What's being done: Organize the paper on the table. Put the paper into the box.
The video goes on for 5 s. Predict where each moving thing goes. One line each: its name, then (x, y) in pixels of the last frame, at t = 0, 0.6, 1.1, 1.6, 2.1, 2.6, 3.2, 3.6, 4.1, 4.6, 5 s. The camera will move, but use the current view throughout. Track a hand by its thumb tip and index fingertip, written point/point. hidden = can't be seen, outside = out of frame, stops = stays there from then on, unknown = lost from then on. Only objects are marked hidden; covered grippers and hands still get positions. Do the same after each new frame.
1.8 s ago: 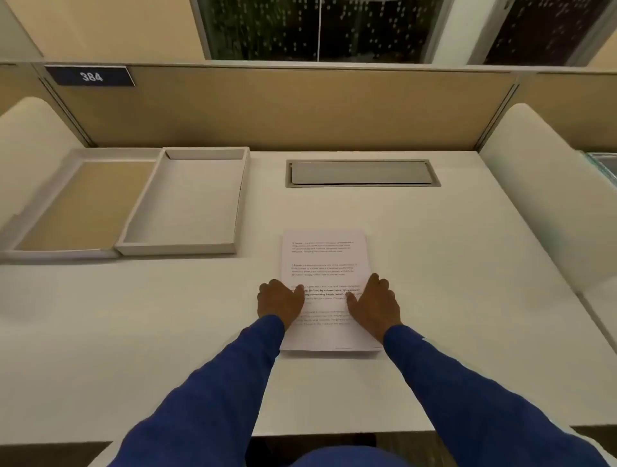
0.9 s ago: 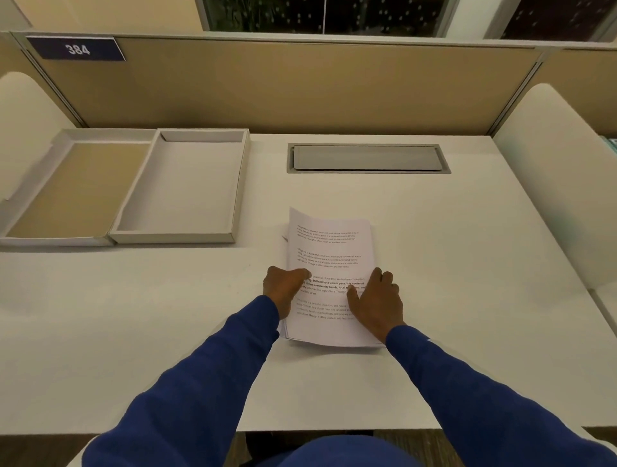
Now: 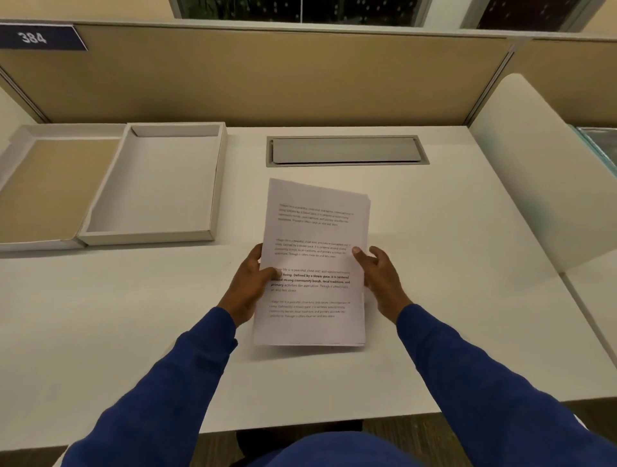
stack of printed white paper: (314, 264) (321, 235) (320, 239) (321, 236) (323, 234) (325, 237) (270, 208) (179, 175) (161, 171) (158, 176) (144, 177)
left hand: (281, 273)/(279, 246) (279, 259)/(272, 233) (237, 179)/(274, 184) (250, 187)/(277, 190) (283, 236)/(271, 213) (287, 256)/(276, 234) (235, 233)/(229, 222) (145, 202)/(142, 188) (129, 193)/(126, 185) (124, 195)/(119, 189) (37, 207)/(24, 214)
right hand: (353, 249)/(364, 249) (360, 249)/(361, 224) (409, 181)/(381, 173) (387, 192)/(374, 183) (357, 232)/(364, 214) (353, 255)/(362, 232) (303, 211)/(305, 204) (205, 176)/(213, 175) (183, 170)/(194, 174) (180, 171)/(202, 174) (189, 186)/(214, 178)

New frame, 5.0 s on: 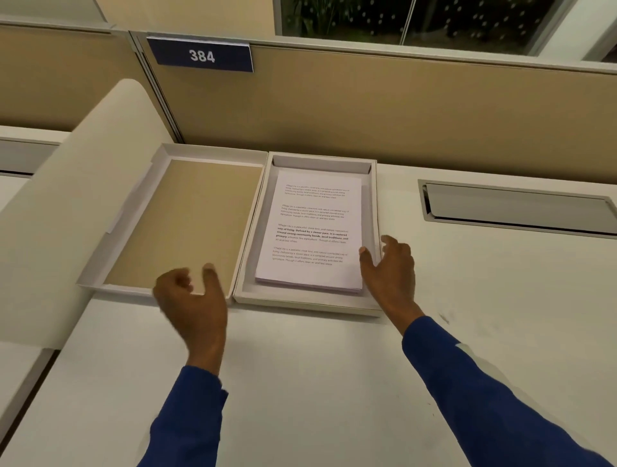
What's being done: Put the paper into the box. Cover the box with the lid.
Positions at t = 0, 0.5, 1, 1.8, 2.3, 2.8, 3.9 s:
green and white box lid: (181, 223) (171, 216) (262, 168) (318, 225) (321, 232) (319, 236) (321, 222)
left hand: (207, 264)/(189, 269) (194, 289)/(155, 281) (236, 282)/(214, 249) (273, 290)/(229, 263) (254, 278)/(241, 271) (251, 295)/(237, 289) (293, 272)/(258, 244)
right hand: (361, 248)/(384, 237) (373, 285)/(379, 271) (372, 289)/(384, 271) (388, 262)/(394, 254) (385, 282)/(392, 271) (369, 305)/(391, 286) (327, 290)/(371, 251)

